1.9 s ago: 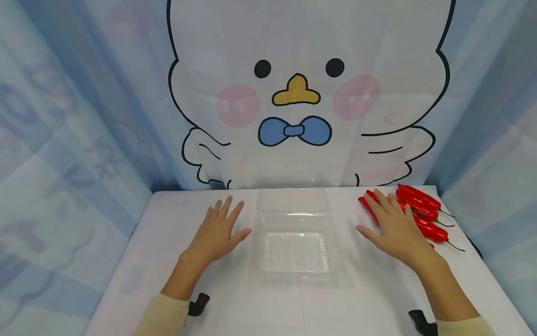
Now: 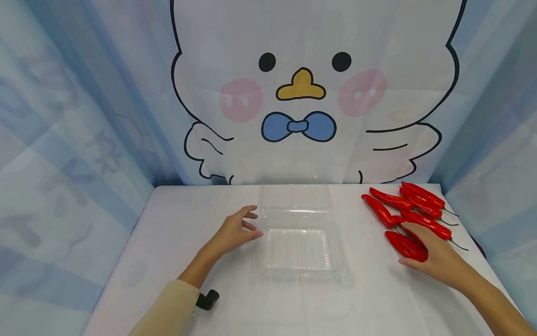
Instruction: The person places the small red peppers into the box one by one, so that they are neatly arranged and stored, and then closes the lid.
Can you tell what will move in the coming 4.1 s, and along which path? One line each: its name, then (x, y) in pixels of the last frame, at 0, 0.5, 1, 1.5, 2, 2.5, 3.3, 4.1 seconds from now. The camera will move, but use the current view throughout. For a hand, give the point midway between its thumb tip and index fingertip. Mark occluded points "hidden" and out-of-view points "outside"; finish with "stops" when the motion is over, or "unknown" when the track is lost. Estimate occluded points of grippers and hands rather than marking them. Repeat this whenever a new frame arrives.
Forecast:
red chili pepper: (408, 247) (408, 247) (408, 247) (408, 247) (406, 252) (405, 251) (404, 246) (398, 236)
left hand: (261, 219) (261, 220) (261, 227) (262, 233) (261, 236) stops
right hand: (399, 244) (405, 251) (404, 254) (403, 257) (404, 256) (404, 255) (402, 251) (397, 239)

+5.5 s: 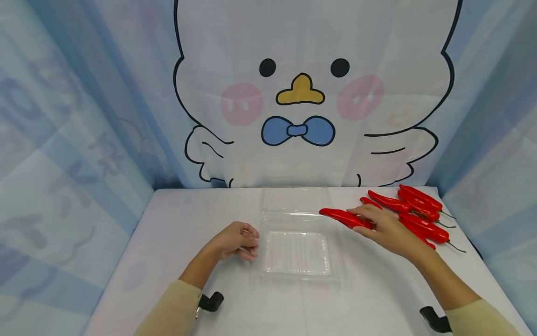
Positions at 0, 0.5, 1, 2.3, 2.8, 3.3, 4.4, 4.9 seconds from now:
red chili pepper: (347, 219) (329, 223) (311, 224) (292, 238) (290, 238) (290, 238) (290, 233) (289, 231)
right hand: (351, 223) (334, 225) (316, 225) (296, 237) (295, 237) (296, 237) (298, 233) (298, 231)

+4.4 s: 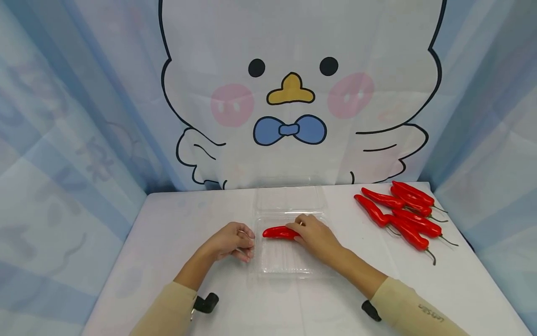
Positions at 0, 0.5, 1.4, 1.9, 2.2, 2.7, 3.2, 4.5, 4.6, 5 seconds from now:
right hand: (292, 232) (293, 230) (297, 230) (310, 227) (325, 220) (349, 212) (363, 209) stops

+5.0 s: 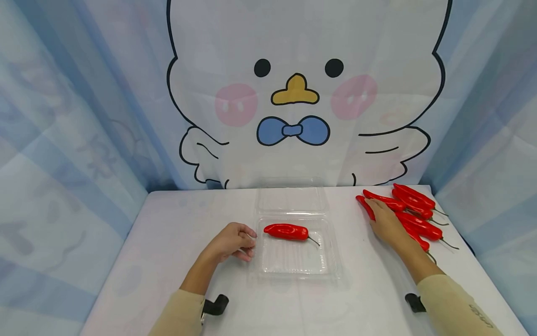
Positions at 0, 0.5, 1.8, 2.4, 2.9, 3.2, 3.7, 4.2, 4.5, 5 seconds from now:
red chili pepper: (369, 209) hidden (363, 210) (359, 210) (349, 211) (338, 215) (323, 219) (310, 224) (304, 227) (295, 231)

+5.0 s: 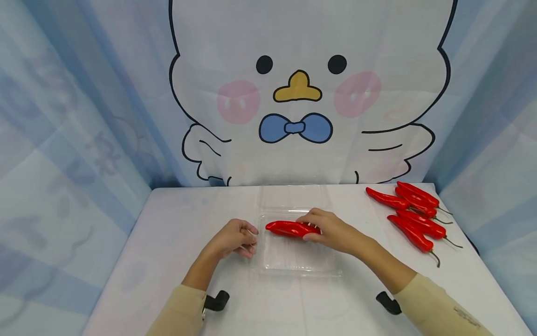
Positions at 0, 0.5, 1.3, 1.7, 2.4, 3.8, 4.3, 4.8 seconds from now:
red chili pepper: (296, 229) (291, 234) (288, 237) (288, 238) stops
right hand: (301, 231) (297, 235) (293, 239) (293, 240) (293, 239) (294, 239) (301, 233) (315, 229)

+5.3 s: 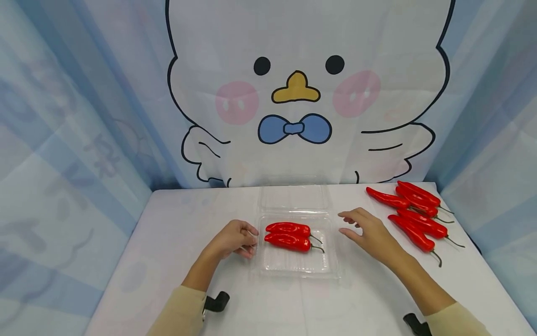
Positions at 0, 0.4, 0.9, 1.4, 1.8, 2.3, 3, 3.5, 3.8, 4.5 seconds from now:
right hand: (340, 224) (360, 224) (382, 227) (398, 228) (407, 230) (408, 235) stops

